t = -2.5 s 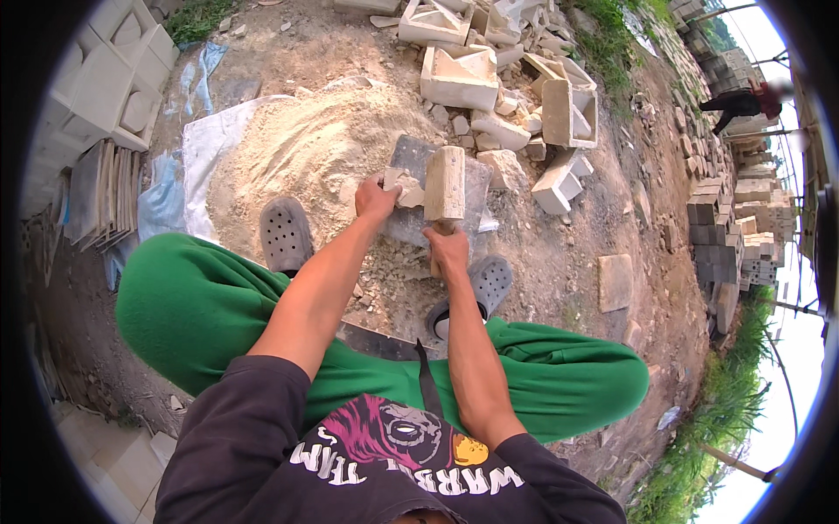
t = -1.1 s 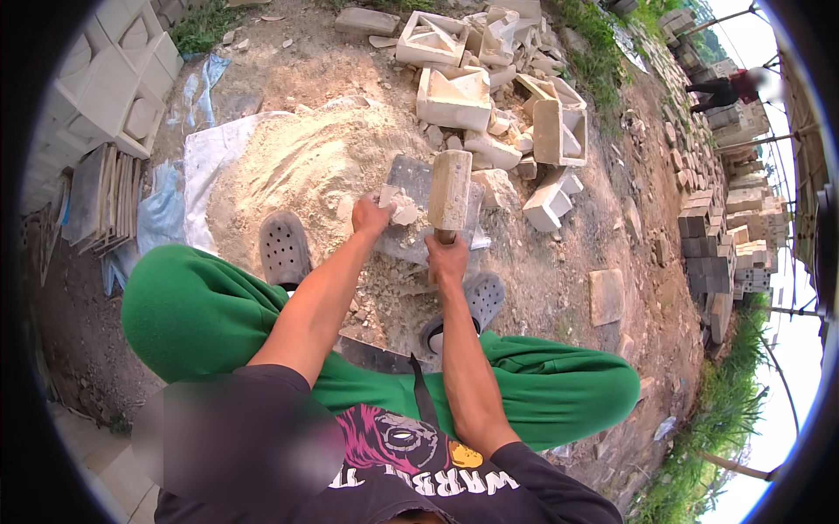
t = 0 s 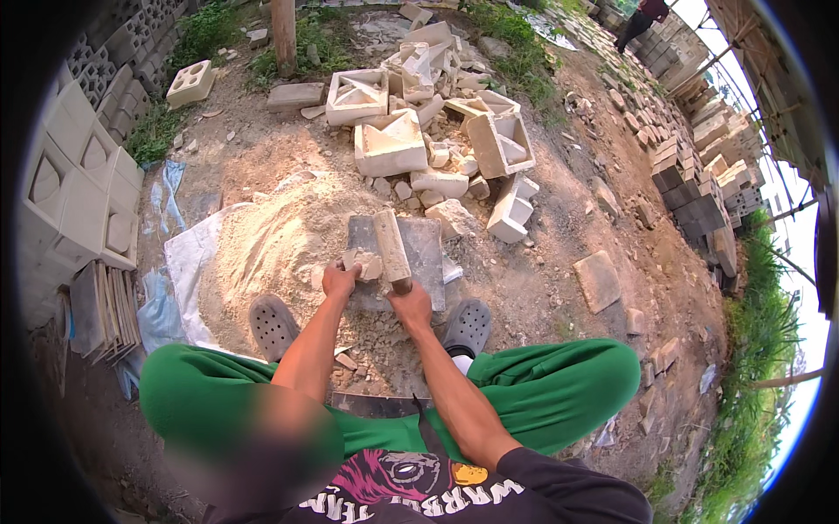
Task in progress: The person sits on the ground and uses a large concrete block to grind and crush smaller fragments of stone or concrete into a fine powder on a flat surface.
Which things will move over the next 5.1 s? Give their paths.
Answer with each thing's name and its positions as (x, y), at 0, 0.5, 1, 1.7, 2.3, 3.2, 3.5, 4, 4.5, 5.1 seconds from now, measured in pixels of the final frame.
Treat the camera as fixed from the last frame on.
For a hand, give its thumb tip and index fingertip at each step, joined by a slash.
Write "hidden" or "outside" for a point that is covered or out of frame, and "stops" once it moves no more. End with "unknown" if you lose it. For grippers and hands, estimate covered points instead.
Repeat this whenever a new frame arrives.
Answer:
block-headed wooden mallet: (392, 250) (391, 258) (393, 260) (386, 254) (393, 256) (398, 232) (392, 251) (411, 229) (418, 229) (411, 233)
left hand: (361, 266)/(346, 265) (359, 264)/(346, 259) (360, 267)/(341, 251) (358, 268)/(336, 254) (358, 271)/(331, 263) (365, 282)/(359, 263) (368, 282)/(363, 264) stops
right hand: (391, 291)/(403, 284) (389, 297)/(401, 295) (384, 296)/(397, 290) (384, 295)/(399, 288) (379, 297)/(393, 290) (385, 271)/(392, 277) (382, 287)/(387, 292) (386, 269)/(391, 270) (393, 270)/(399, 269) (389, 275)/(398, 273)

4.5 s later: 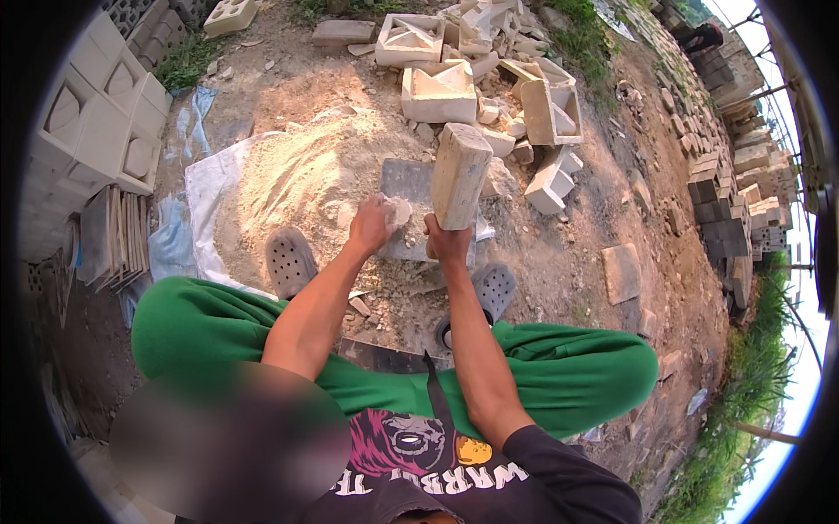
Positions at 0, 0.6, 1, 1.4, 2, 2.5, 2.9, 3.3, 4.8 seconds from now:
block-headed wooden mallet: (459, 181) (451, 184) (433, 205) (427, 213) (437, 206) (457, 180) (442, 198) (427, 219) (450, 186)
right hand: (426, 218)/(433, 219) (422, 223)/(430, 222) (414, 243)/(424, 245) (412, 244)/(422, 243) (414, 243)/(424, 240) (420, 218)/(431, 214) (420, 235)/(428, 237) (414, 251)/(420, 252) (429, 228)/(438, 229)

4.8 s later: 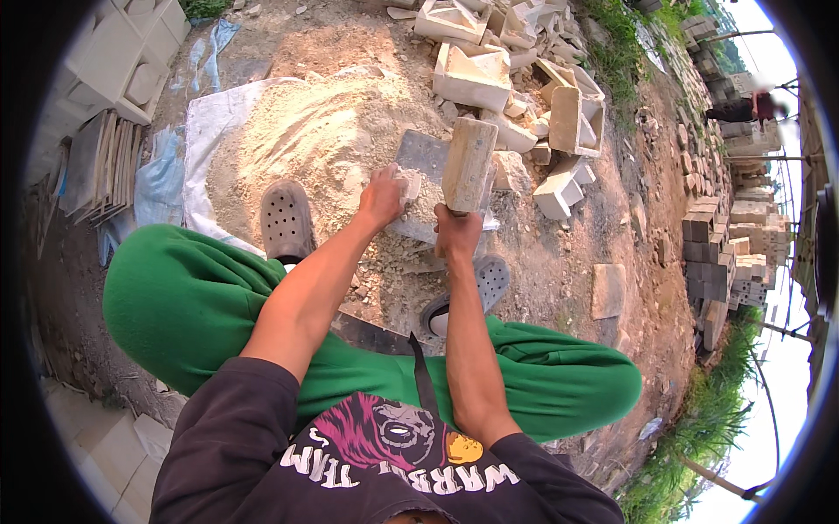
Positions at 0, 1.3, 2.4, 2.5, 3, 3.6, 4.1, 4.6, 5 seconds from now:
block-headed wooden mallet: (468, 170) (439, 191) (457, 173) (454, 177) (450, 170) (478, 176) (467, 184) (470, 183) (452, 197)
small pale concrete chunk: (406, 186) (412, 184) (393, 178) (393, 178) (393, 178) (393, 178) (403, 169) (382, 170) (370, 170)
left hand: (401, 199)/(409, 186) (400, 195)/(409, 182) (400, 219)/(402, 215) (400, 217)/(402, 215) (396, 209)/(398, 208) (420, 203)/(419, 200) (400, 189)/(403, 153) (395, 190)/(381, 156) (390, 193)/(385, 164)
right hand: (439, 209)/(446, 211) (421, 230)/(428, 234) (431, 212)/(436, 218) (427, 214)/(432, 220) (429, 213)/(434, 217) (454, 217)/(455, 224) (438, 220)/(442, 224) (439, 218)/(446, 223) (426, 232)/(428, 240)

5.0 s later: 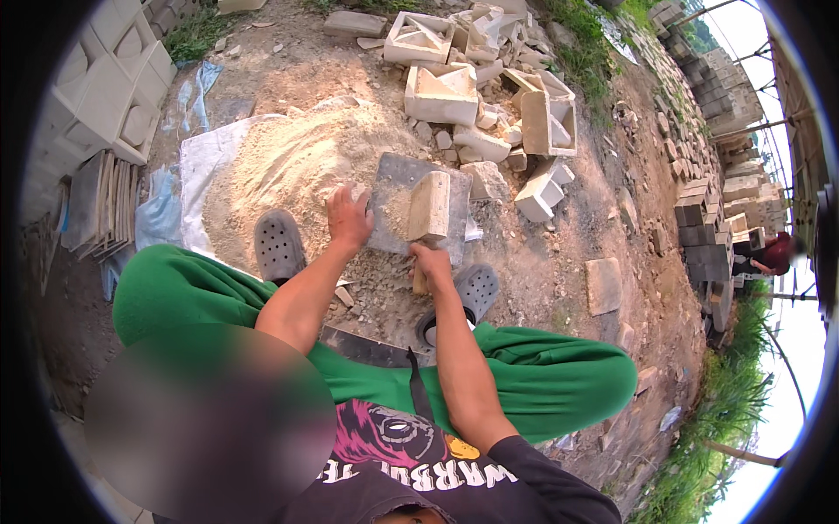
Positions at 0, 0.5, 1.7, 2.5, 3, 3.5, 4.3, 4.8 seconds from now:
block-headed wooden mallet: (430, 212) (436, 214) (407, 212) (428, 199) (454, 178) (407, 199) (443, 185) (427, 182)
small pale concrete chunk: (349, 195) (342, 200) (354, 197) (357, 202) (386, 201) (376, 201) (388, 203) (385, 201)
left hand: (371, 215)/(363, 189) (400, 215)/(399, 212) (355, 223)/(356, 186) (363, 221)/(354, 193) (389, 220)/(387, 191) (383, 212)/(379, 196) stops
right hand: (409, 249)/(413, 257) (415, 248)/(416, 251) (402, 249)/(412, 252) (408, 235)/(410, 241) (431, 219)/(432, 225) (396, 240)/(405, 241) (419, 222)/(428, 223) (414, 223)/(425, 222)

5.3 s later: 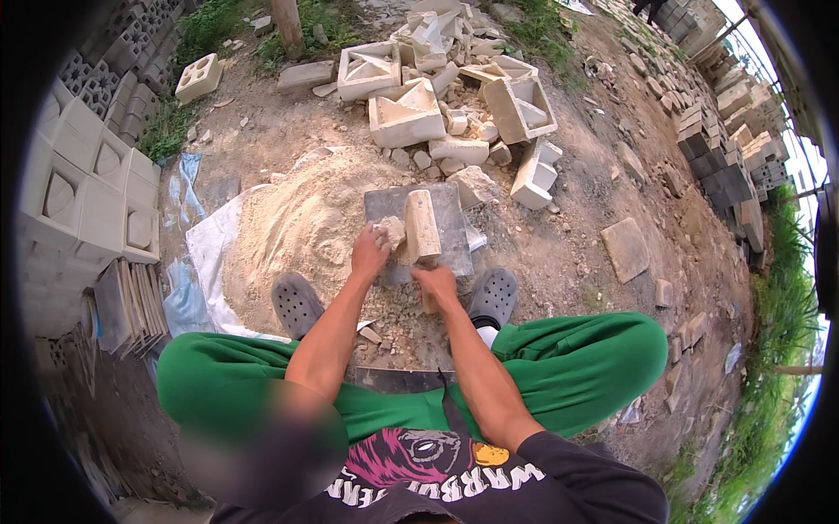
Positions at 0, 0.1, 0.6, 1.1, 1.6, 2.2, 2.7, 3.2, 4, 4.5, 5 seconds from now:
block-headed wooden mallet: (422, 231) (420, 219) (422, 222) (444, 181) (428, 229) (422, 234) (416, 232) (421, 233) (428, 232) (428, 227) (421, 231)
small pale concrete chunk: (389, 233) (384, 238) (390, 241) (391, 243) (392, 241) (389, 236) (358, 258) (384, 236) (397, 245) stops
left hand: (394, 245)/(388, 231) (392, 249)/(384, 233) (388, 260)/(382, 242) (387, 259)/(385, 241) (386, 256)/(385, 235) (402, 242)/(370, 220) (371, 253)/(365, 229) (385, 237)/(379, 224) (395, 250)/(390, 242) stops
right hand: (419, 272)/(423, 271) (419, 261)/(423, 261) (409, 259)/(417, 258) (417, 229)/(426, 222) (419, 269)/(427, 268) (415, 273)/(421, 275) (413, 273)/(420, 272) (413, 274)/(419, 274) (417, 274)/(423, 273) (420, 268)/(429, 268) (415, 269)/(427, 266)

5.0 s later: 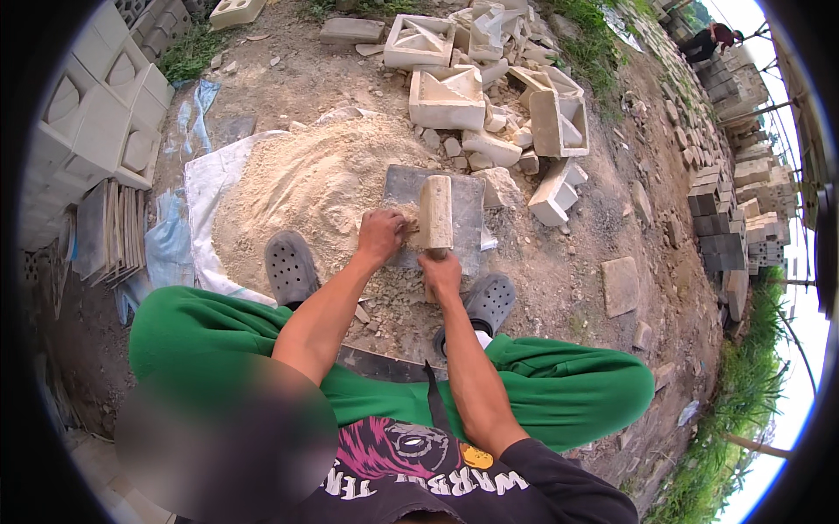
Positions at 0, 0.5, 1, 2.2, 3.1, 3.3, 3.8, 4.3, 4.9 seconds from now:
block-headed wooden mallet: (437, 217) (432, 223) (436, 216) (431, 225) (440, 209) (430, 223) (428, 217) (456, 197) (464, 184)
right hand: (422, 254)/(434, 253) (420, 256)/(430, 254) (423, 255)/(433, 255) (422, 265)/(432, 262) (425, 251)/(436, 250) (419, 261)/(428, 259) (414, 260)/(420, 265) (426, 236)/(436, 239) (428, 229)/(437, 230)

